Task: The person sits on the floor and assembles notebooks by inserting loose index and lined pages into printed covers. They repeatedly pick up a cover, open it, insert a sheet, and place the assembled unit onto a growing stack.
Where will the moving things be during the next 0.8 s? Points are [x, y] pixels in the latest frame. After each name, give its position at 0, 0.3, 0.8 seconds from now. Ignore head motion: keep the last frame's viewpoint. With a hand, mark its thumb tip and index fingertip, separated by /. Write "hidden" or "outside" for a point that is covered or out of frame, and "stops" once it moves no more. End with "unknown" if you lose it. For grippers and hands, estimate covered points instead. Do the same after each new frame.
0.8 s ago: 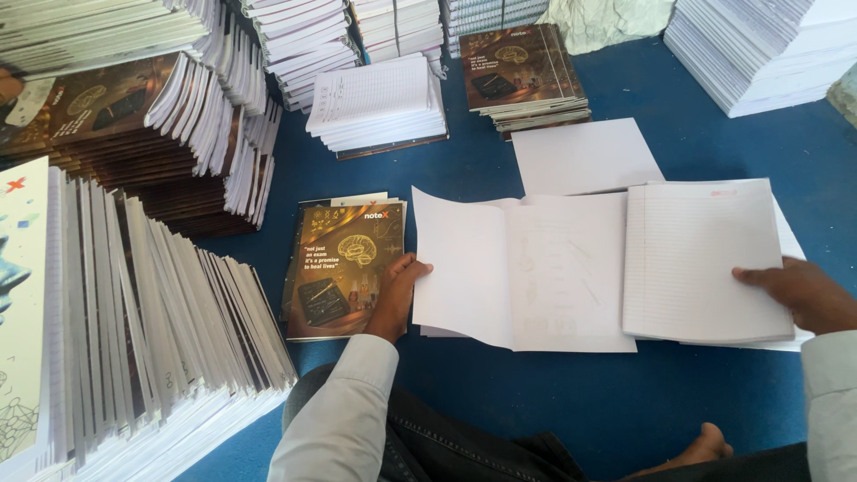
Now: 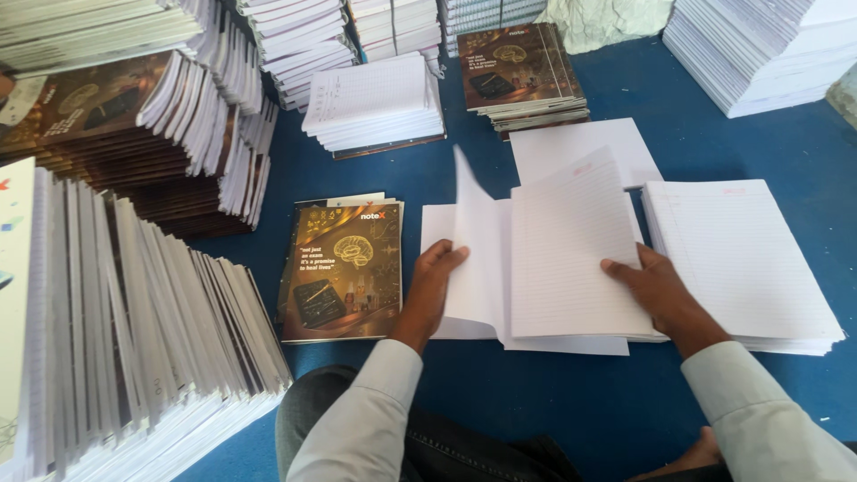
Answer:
folded white index sheet: [487, 262] [529, 273] [543, 274]
left hand: [465, 251]/[469, 254] [484, 245]/[500, 262] [474, 262]/[486, 267]
right hand: [606, 265]/[620, 253] [594, 274]/[606, 264] [578, 272]/[576, 260]

